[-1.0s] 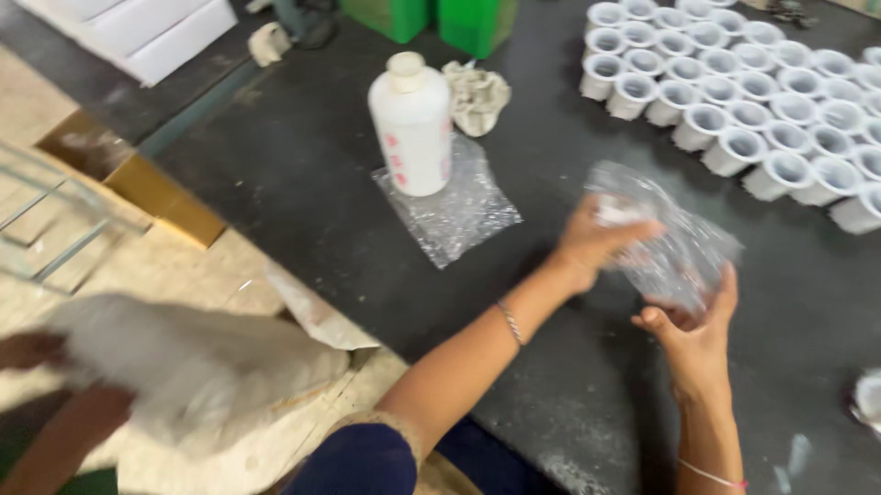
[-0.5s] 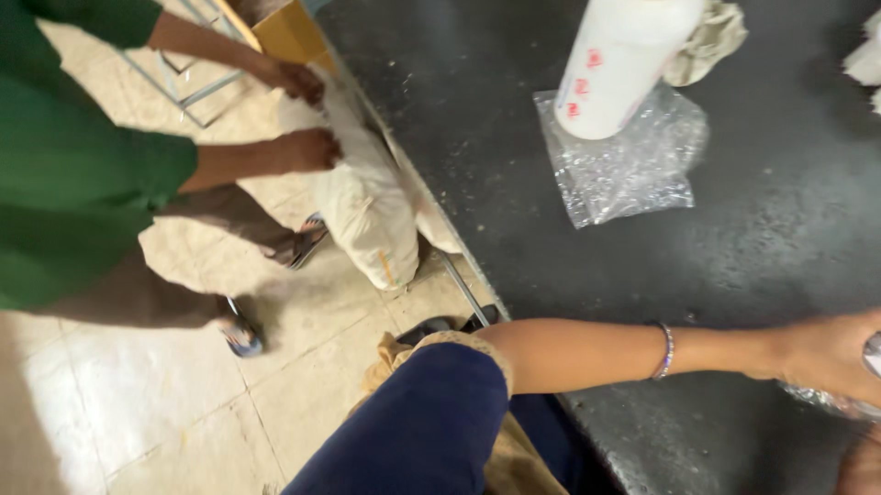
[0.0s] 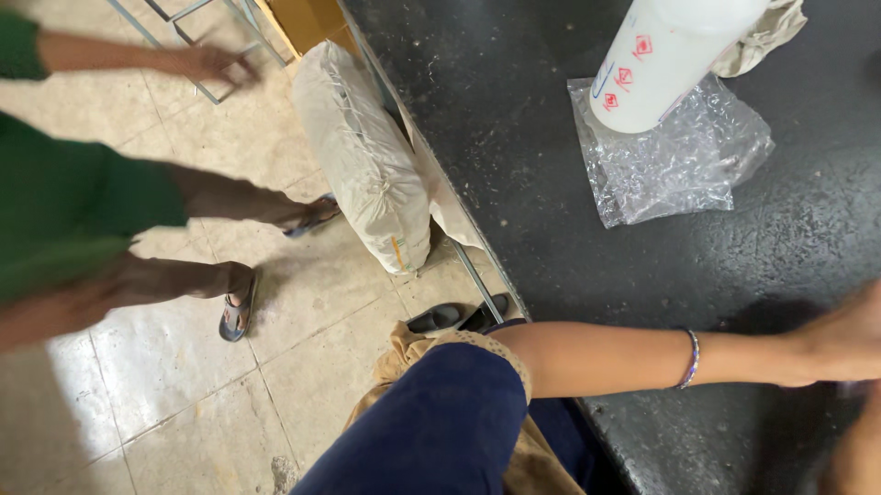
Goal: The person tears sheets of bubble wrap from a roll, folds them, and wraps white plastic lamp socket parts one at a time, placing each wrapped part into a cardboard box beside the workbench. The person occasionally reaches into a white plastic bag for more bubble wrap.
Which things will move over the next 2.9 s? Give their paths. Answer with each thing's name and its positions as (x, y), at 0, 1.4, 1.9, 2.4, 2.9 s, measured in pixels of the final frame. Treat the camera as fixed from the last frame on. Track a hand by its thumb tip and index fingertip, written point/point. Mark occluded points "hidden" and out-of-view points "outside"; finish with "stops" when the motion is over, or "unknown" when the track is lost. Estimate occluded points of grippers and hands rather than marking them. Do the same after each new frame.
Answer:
left hand: outside (861, 301)/(854, 287) (840, 303)/(840, 286) (813, 268)/(818, 253) (789, 244)/(783, 232)
right hand: (857, 387)/(880, 385) outside outside outside outside

